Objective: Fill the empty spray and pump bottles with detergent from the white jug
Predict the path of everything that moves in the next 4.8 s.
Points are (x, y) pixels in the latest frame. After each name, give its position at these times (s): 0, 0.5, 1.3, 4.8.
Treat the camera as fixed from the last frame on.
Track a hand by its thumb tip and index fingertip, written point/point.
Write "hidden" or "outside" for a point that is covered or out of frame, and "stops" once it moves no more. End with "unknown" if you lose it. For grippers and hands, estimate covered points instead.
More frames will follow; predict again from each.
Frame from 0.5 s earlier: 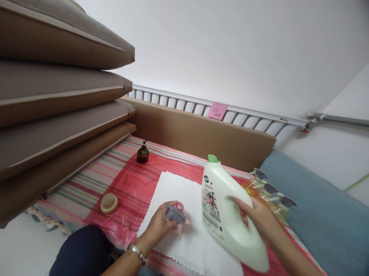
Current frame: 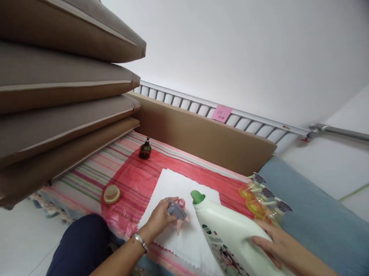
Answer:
white detergent jug: (236, 242) (231, 239) (236, 237) (242, 235)
right hand: (249, 235)/(243, 233) (239, 232)/(237, 234) (237, 225)/(238, 223) (237, 223)/(240, 215)

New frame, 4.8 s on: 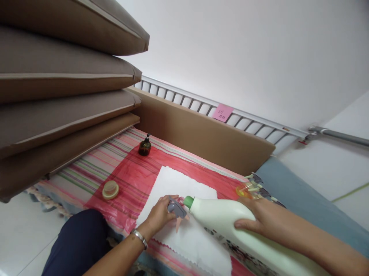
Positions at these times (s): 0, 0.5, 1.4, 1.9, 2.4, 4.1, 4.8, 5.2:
white detergent jug: (242, 234) (242, 234) (243, 234) (243, 234) (243, 234) hidden (211, 179) (211, 179)

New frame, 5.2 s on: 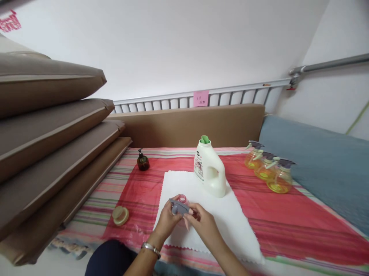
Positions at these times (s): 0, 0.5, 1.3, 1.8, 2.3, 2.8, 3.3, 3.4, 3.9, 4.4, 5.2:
gray and pink spray head: (180, 208) (184, 200) (200, 181) (183, 189) (185, 191) (185, 192) (182, 192) stops
left hand: (185, 212)/(180, 195) (184, 215)/(178, 195) (184, 216)/(180, 199) (185, 217)/(179, 199) (185, 217)/(179, 199) (184, 216)/(179, 199) (184, 216)/(179, 199) (184, 216)/(179, 199) (185, 215)/(178, 195) (186, 213)/(181, 196) (187, 201)/(183, 196)
right hand: (187, 213)/(186, 207) (190, 204)/(189, 207) (210, 183)/(210, 181) (188, 190)/(190, 191) (190, 192)/(191, 194) (190, 193)/(189, 190) (188, 195)/(181, 187) (188, 195)/(181, 188) (189, 197)/(181, 188) stops

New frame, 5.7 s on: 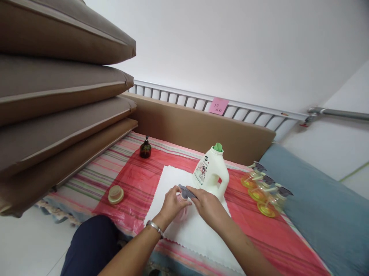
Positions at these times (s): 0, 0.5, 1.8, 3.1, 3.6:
pink spray bottle: (182, 209) (180, 209) (179, 208) (191, 209) (193, 216)
gray and pink spray head: (186, 192) (187, 191) (185, 189) (195, 175) (199, 178)
left hand: (190, 202)/(186, 191) (189, 199)/(189, 191) (186, 197)/(186, 191) (200, 185)/(199, 173) (202, 190)/(200, 179)
right hand: (193, 197)/(185, 187) (193, 196)/(185, 186) (197, 197)/(198, 180) (198, 211)/(190, 202) (200, 216)/(189, 203)

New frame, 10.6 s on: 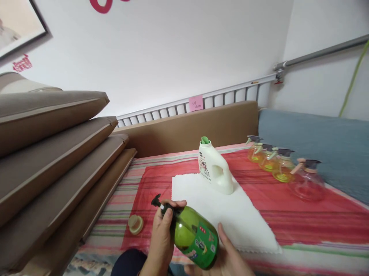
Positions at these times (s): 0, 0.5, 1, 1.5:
dark green pump bottle: (195, 236) (195, 240) (200, 234) (213, 237)
black pump head: (161, 205) (162, 209) (163, 209) (133, 208)
left hand: (169, 208)/(172, 208) (173, 210)/(173, 208) (176, 208)/(174, 204) (135, 192)/(135, 193)
right hand: (213, 224)/(187, 230) (221, 246)/(199, 215) (219, 237)/(201, 227) (227, 230)/(213, 228)

